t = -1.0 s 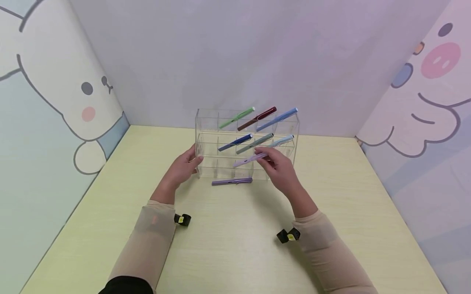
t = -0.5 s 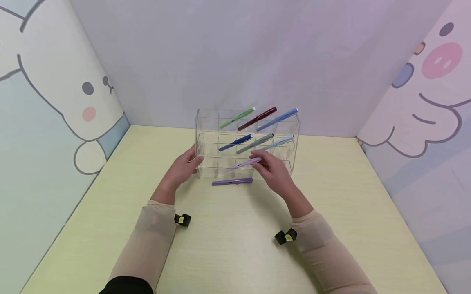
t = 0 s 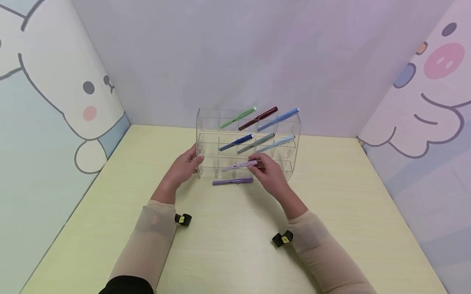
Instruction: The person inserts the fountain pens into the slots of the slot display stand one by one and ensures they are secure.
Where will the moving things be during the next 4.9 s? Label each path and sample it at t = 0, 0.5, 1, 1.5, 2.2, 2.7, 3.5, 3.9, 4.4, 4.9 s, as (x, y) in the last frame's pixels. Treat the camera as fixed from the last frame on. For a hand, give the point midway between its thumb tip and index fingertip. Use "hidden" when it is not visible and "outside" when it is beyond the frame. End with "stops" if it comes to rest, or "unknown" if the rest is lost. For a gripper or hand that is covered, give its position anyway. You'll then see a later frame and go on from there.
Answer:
dark purple fountain pen: (233, 181) (233, 181) (233, 181) (233, 181) (233, 181) (233, 181) (240, 185) (243, 186) (263, 169) (272, 156)
right hand: (249, 164) (246, 162) (244, 163) (248, 160) (253, 183) (245, 190) (255, 190) (255, 187) (268, 163) (280, 150)

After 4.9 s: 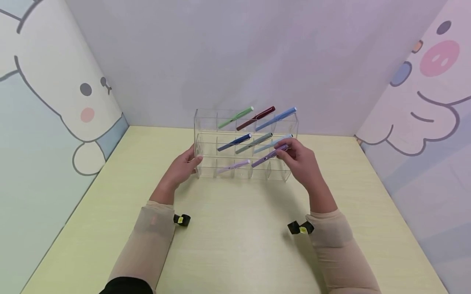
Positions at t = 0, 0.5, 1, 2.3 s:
dark purple fountain pen: (270, 156) (260, 162) (254, 166) (252, 168)
right hand: (278, 149) (269, 156) (263, 162) (261, 163)

